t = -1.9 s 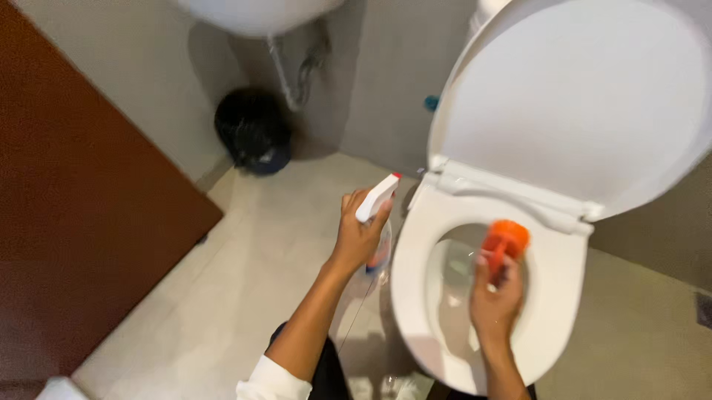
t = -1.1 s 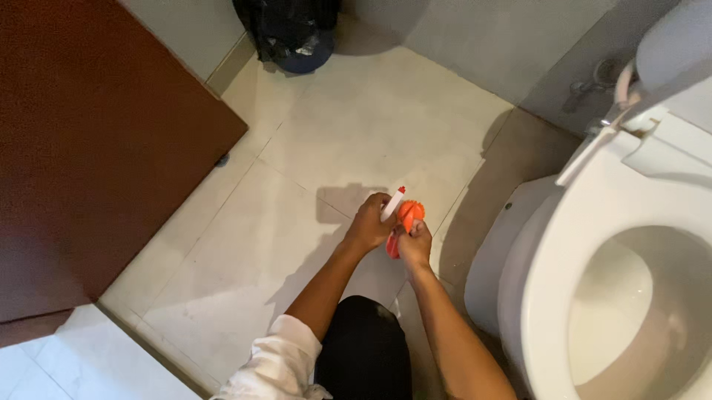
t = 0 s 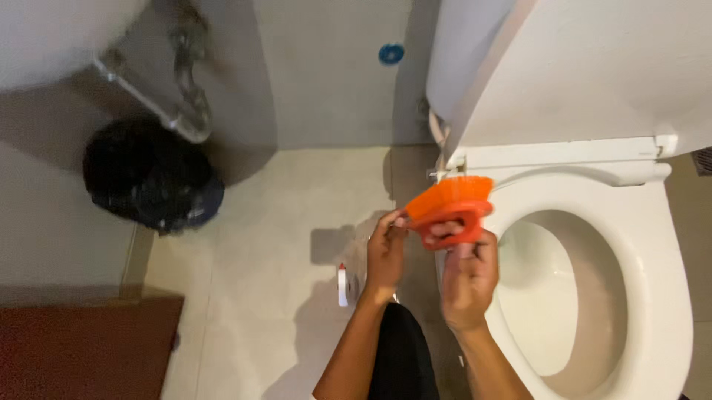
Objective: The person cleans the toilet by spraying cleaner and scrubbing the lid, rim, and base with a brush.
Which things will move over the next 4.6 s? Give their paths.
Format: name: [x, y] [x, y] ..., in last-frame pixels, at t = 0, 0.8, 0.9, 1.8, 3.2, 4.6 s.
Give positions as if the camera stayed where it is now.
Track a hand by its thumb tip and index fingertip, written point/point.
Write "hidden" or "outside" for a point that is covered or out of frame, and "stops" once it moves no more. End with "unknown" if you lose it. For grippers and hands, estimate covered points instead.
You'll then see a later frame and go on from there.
orange scrub brush: [449, 210] [497, 183] [515, 158] [498, 134] [546, 130] [635, 125]
left hand: [395, 222]/[397, 207] [461, 123]/[451, 99] [466, 119]/[450, 96] [475, 114]/[455, 102] [466, 125]/[454, 115] [443, 139]/[435, 131]
right hand: [452, 241]/[443, 233] [521, 206]/[499, 198] [529, 183]/[503, 174] [504, 146]/[487, 145] [551, 141]/[533, 139] [644, 140]/[621, 140]

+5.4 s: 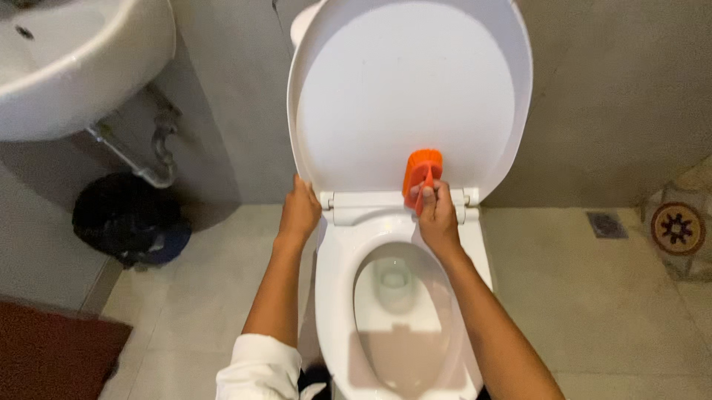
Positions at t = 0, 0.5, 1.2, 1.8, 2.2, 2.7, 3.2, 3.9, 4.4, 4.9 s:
orange scrub brush: [422, 179] [459, 171] [484, 171] [481, 176] [474, 171] [462, 170] [446, 162] [425, 163] [404, 167] [388, 172]
left hand: [309, 188]/[308, 184] [309, 189]/[310, 184] [316, 194]/[316, 187] [371, 227]/[363, 197] stops
right hand: [428, 188]/[421, 189] [464, 182]/[459, 181] [498, 176]/[489, 175] [496, 178]/[486, 178] [491, 171]/[480, 173] [476, 167]/[466, 173] [461, 161]/[452, 168] [434, 160]/[428, 171] [408, 167]/[406, 176] [391, 172]/[390, 180]

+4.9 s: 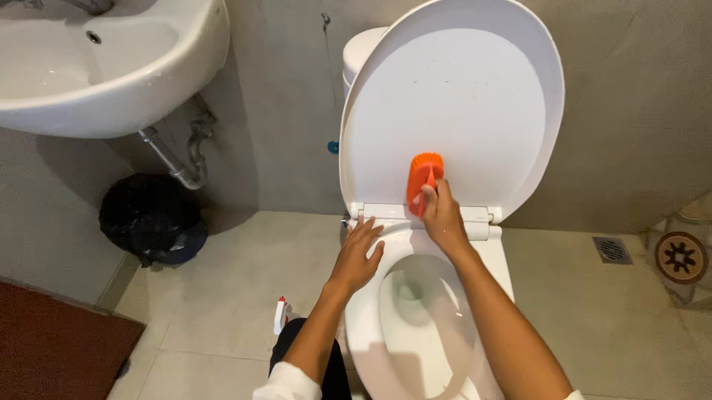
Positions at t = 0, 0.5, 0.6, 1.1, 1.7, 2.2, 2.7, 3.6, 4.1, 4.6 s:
orange scrub brush: [424, 183] [403, 179] [399, 167] [373, 164] [360, 126] [360, 122] [388, 126] [415, 158] [439, 156] [466, 161]
left hand: [383, 246]/[382, 228] [340, 245]/[343, 238] [344, 246]/[346, 238] [343, 252]/[345, 246] [345, 248]/[348, 245] [345, 246]/[349, 244] [346, 249]/[353, 249] [353, 250]/[358, 251] [357, 252]/[363, 250] [360, 252]/[365, 251]
right hand: [428, 183]/[425, 191] [401, 179]/[401, 188] [399, 166]/[398, 175] [369, 166]/[372, 174] [357, 126]/[358, 134] [359, 122]/[355, 126] [388, 127]/[388, 134] [419, 155]/[418, 168] [447, 152]/[442, 169] [474, 162]/[471, 168]

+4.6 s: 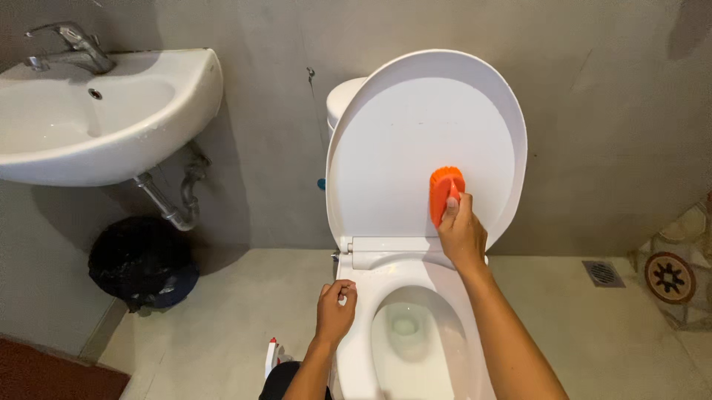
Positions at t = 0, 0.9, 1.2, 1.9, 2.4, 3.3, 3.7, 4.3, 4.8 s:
orange scrub brush: [446, 196] [501, 156] [501, 176] [486, 134] [481, 124] [466, 126] [426, 130] [380, 135] [361, 146]
left hand: [351, 289]/[357, 287] [354, 289]/[359, 287] [356, 288]/[360, 286] [353, 294]/[360, 290] [351, 279]/[355, 274] [325, 178]/[338, 181] [323, 176]/[337, 179] stops
right hand: [453, 196]/[452, 202] [517, 157]/[508, 164] [515, 172]/[509, 178] [505, 127]/[497, 139] [502, 109]/[491, 132] [484, 114]/[471, 130] [437, 120]/[431, 132] [389, 122]/[385, 138] [363, 136]/[367, 147]

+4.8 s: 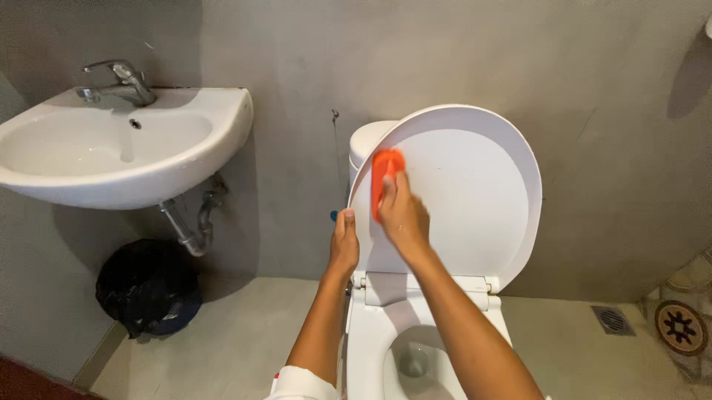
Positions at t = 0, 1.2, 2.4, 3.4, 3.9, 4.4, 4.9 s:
orange scrub brush: [387, 183] [468, 155] [506, 234] [394, 249] [373, 191] [375, 249] [473, 263]
left hand: [348, 207]/[360, 213] [349, 210]/[359, 214] [347, 213]/[357, 215] [345, 243]/[344, 226] [345, 248]/[344, 232] [356, 288]/[348, 271] [379, 320]/[357, 296]
right hand: [390, 175]/[392, 184] [480, 149]/[474, 157] [529, 230]/[511, 234] [399, 249]/[398, 254] [379, 187]/[376, 195] [375, 255]/[374, 256] [471, 274]/[474, 268]

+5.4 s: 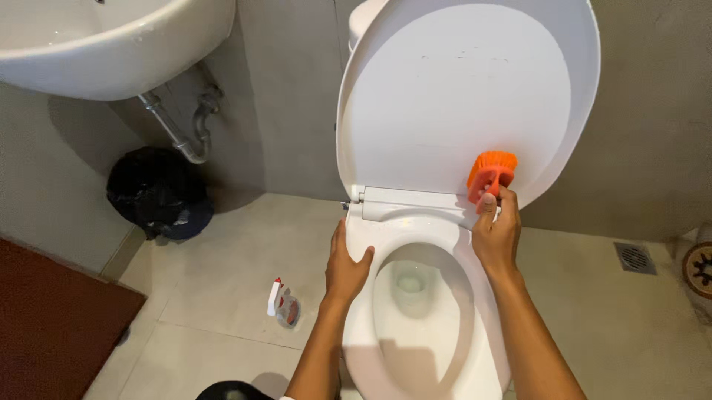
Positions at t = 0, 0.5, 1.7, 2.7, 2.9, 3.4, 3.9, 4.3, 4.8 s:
clear spray bottle with white trigger and red nozzle: [284, 304] [284, 304] [284, 304] [284, 304] [284, 304] [284, 304] [282, 307] [266, 310] [265, 341]
orange scrub brush: [491, 180] [457, 202] [386, 254] [307, 305] [321, 341] [343, 360] [341, 356] stops
left hand: [370, 248]/[340, 220] [369, 254]/[352, 227] [330, 258]/[336, 250] [249, 336]/[261, 331] [257, 356]/[263, 351] [268, 333]/[269, 322] [271, 311]/[272, 280] [264, 316]/[263, 277] [270, 317]/[275, 286]
right hand: [489, 196]/[488, 190] [455, 216]/[450, 210] [344, 249]/[353, 247] [294, 323]/[292, 318] [308, 341]/[308, 344] [314, 357]/[322, 360] [285, 314]/[280, 295] [283, 324]/[284, 295] [315, 356]/[307, 342]

